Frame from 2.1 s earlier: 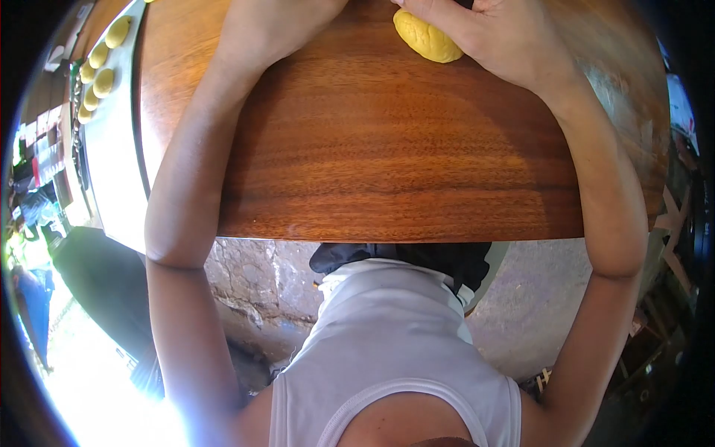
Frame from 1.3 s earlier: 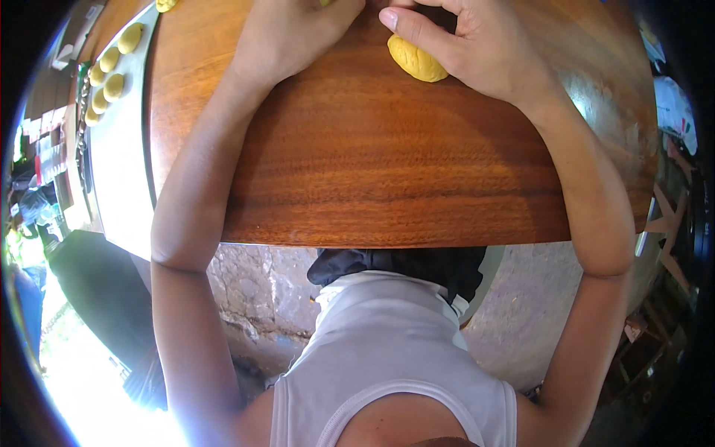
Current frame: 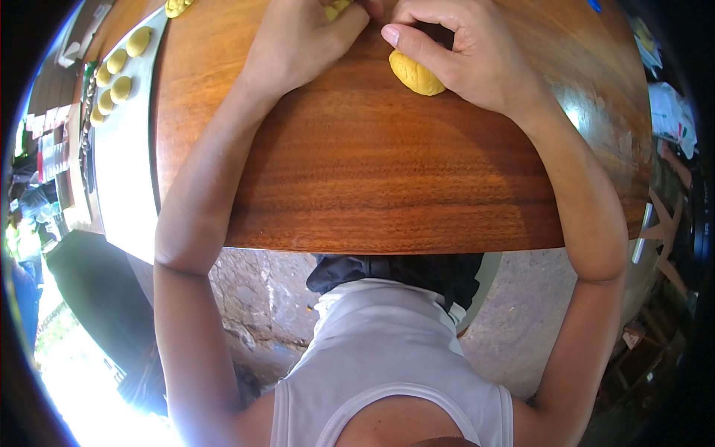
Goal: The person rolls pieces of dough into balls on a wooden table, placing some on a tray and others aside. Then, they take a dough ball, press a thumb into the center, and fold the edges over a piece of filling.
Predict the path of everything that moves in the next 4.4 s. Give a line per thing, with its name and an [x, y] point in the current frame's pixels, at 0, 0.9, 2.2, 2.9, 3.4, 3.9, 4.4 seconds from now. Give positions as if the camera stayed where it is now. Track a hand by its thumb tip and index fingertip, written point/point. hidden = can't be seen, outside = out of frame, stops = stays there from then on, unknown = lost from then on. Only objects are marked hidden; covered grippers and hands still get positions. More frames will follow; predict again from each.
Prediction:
yellow dough ball: [416, 73] [417, 72] [408, 50] [406, 106] [453, 69] [458, 81] [475, 109]
yellow dough ball: [336, 9] [337, 9] outside hidden hidden hidden hidden
left hand: [357, 8]/[369, 8] [356, 10]/[370, 11] outside [371, 129]/[367, 73] [384, 75]/[387, 35] [341, 89]/[327, 29] [312, 116]/[313, 73]
right hand: [390, 30]/[407, 34] [391, 31]/[407, 35] [377, 50]/[366, 40] [394, 111]/[358, 74] [416, 59]/[414, 22] [427, 72]/[410, 20] [449, 109]/[445, 53]

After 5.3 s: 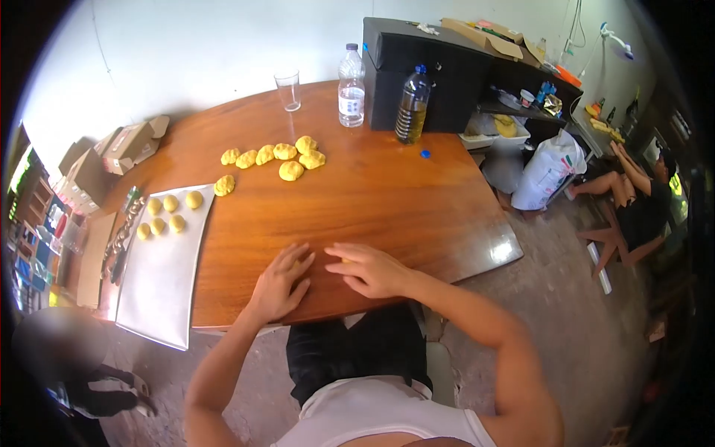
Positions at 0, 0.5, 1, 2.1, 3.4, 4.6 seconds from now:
yellow dough ball: [349, 261] [348, 252] [347, 244] [363, 238] hidden [350, 255]
left hand: [306, 280]/[309, 253] [317, 263]/[315, 241] [311, 248]/[310, 226] [295, 253]/[288, 246] [312, 258]/[306, 252] [306, 267]/[301, 260]
right hand: [344, 280]/[333, 264] [327, 261]/[318, 239] [333, 244]/[329, 222] [350, 238]/[354, 229] [334, 256]/[337, 247] [339, 264]/[342, 253]

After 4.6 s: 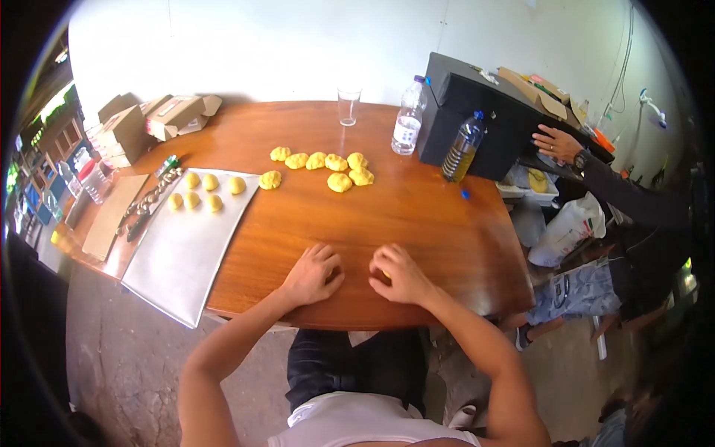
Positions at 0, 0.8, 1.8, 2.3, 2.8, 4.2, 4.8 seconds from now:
yellow dough ball: [385, 274] [406, 267] [382, 251] [381, 240] stops
yellow dough ball: hidden [301, 269] [340, 242] [338, 241] [339, 242] hidden hidden
left hand: [340, 276]/[337, 269] [312, 275]/[305, 265] [355, 245]/[351, 241] stops
right hand: [373, 280]/[378, 270] [397, 272]/[402, 261] [363, 242]/[364, 238] stops

